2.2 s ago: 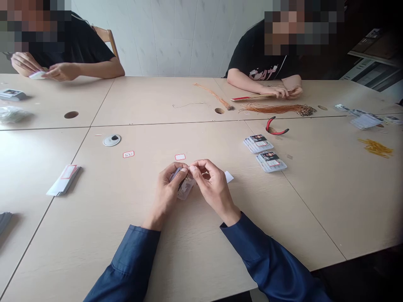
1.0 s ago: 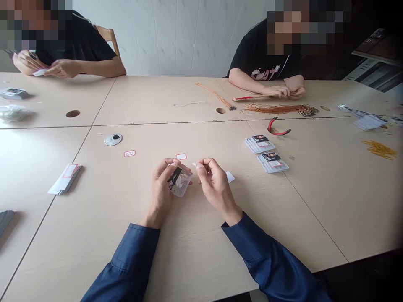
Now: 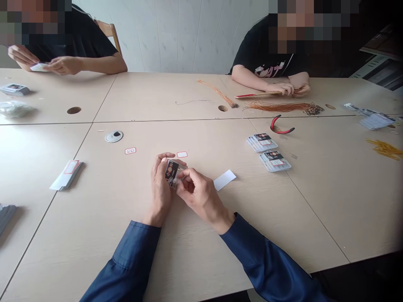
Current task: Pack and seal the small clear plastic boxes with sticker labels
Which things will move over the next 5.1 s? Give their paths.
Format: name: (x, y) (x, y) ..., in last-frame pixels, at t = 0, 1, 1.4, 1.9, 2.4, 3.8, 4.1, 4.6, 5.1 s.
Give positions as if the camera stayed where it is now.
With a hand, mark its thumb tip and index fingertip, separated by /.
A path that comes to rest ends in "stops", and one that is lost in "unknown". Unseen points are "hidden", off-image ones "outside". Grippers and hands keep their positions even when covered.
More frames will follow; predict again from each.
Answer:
small clear plastic box with dark printed label: (174, 174) (174, 175) (175, 175) (175, 176) (175, 177) (179, 180) (182, 182) stops
left hand: (167, 158)/(174, 158) (166, 158)/(175, 159) (168, 159)/(176, 159) (166, 158)/(179, 165) (164, 158)/(176, 164) (178, 160)/(181, 166) (188, 166)/(189, 170) stops
right hand: (178, 183)/(178, 181) (179, 182)/(180, 181) (178, 182)/(178, 185) (180, 183)/(183, 185) (180, 185)/(183, 186) (192, 165)/(190, 167) (191, 167)/(191, 169) (212, 160)/(201, 154) (197, 169)/(195, 166)

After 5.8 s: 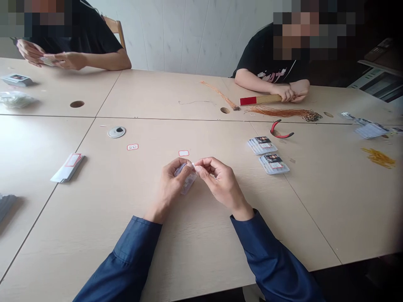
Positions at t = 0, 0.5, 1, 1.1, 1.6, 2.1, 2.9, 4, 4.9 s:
small clear plastic box with dark printed label: (187, 180) (188, 181) (188, 181) (188, 181) (190, 181) (189, 181) (189, 182) (188, 182) (172, 171)
left hand: (194, 164)/(193, 170) (194, 165)/(195, 171) (194, 165)/(194, 170) (196, 165)/(194, 170) (197, 165)/(194, 169) (197, 164)/(194, 168) (197, 165)/(195, 168) (192, 164)/(193, 166) (164, 155)/(171, 154)
right hand: (197, 167)/(195, 168) (196, 167)/(194, 167) (199, 165)/(200, 166) (198, 166)/(198, 166) (198, 166)/(196, 167) (198, 165)/(197, 169) (201, 164)/(202, 173) (209, 163)/(211, 175) (266, 235)/(264, 252)

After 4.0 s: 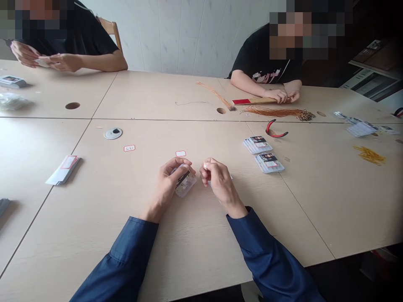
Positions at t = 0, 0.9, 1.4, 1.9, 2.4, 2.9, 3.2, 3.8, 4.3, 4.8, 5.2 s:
small clear plastic box with dark printed label: (184, 182) (168, 171) (166, 173) (164, 170) (163, 169) (162, 171) (163, 171) (166, 169) (170, 168) stops
white strip of red-bordered sticker labels: hidden (221, 179) (221, 179) (221, 179) (221, 179) (221, 179) (221, 179) (221, 179) (221, 168) (207, 168) (205, 171)
left hand: (189, 164)/(190, 166) (161, 156)/(167, 155) (158, 159)/(166, 161) (156, 157)/(163, 157) (153, 158)/(159, 155) (149, 157)/(161, 157) (149, 157)/(162, 154) (157, 158)/(164, 154) (161, 156)/(169, 153) (159, 155)/(167, 151) (163, 156)/(169, 155)
right hand: (205, 163)/(207, 174) (260, 231)/(258, 248) (256, 281)/(259, 290) (253, 276)/(259, 295) outside outside outside/(165, 276) (195, 274)/(184, 259) (229, 165)/(228, 168) (224, 168)/(215, 165) (218, 167)/(212, 166)

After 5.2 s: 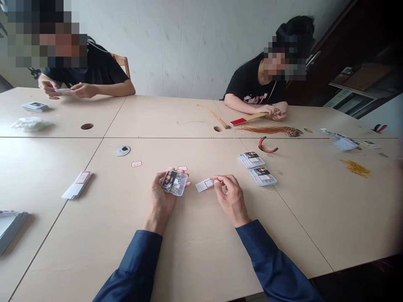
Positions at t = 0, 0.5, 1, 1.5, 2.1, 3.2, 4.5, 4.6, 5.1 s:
small clear plastic box with dark printed label: (174, 183) (174, 181) (180, 179) stops
left hand: (169, 172)/(174, 170) (167, 170)/(174, 168) (174, 168)/(181, 166) (175, 168)/(185, 169) (179, 170)/(188, 173) (178, 170)/(189, 174) (174, 168)/(186, 172) stops
right hand: (217, 182)/(212, 180) (190, 177)/(184, 175) (188, 180)/(182, 171) (186, 180)/(183, 180) (187, 182)/(187, 184) (188, 181)/(187, 183) (187, 180)/(185, 183) stops

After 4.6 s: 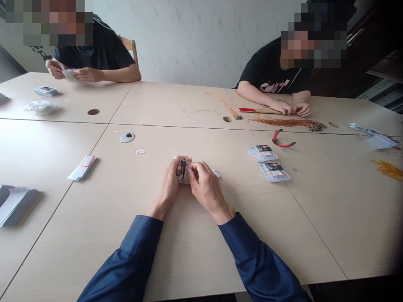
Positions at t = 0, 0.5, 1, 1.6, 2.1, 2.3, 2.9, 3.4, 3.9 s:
left hand: (178, 156)/(189, 161) (177, 155)/(189, 160) (174, 153)/(185, 160) (170, 153)/(181, 156) (168, 152)/(184, 157) (169, 155)/(184, 160) (168, 158)/(185, 165) (165, 156)/(183, 164) (168, 156)/(185, 161)
right hand: (190, 168)/(188, 171) (189, 170)/(186, 170) (192, 168)/(188, 168) (202, 162)/(202, 167) outside outside outside outside outside

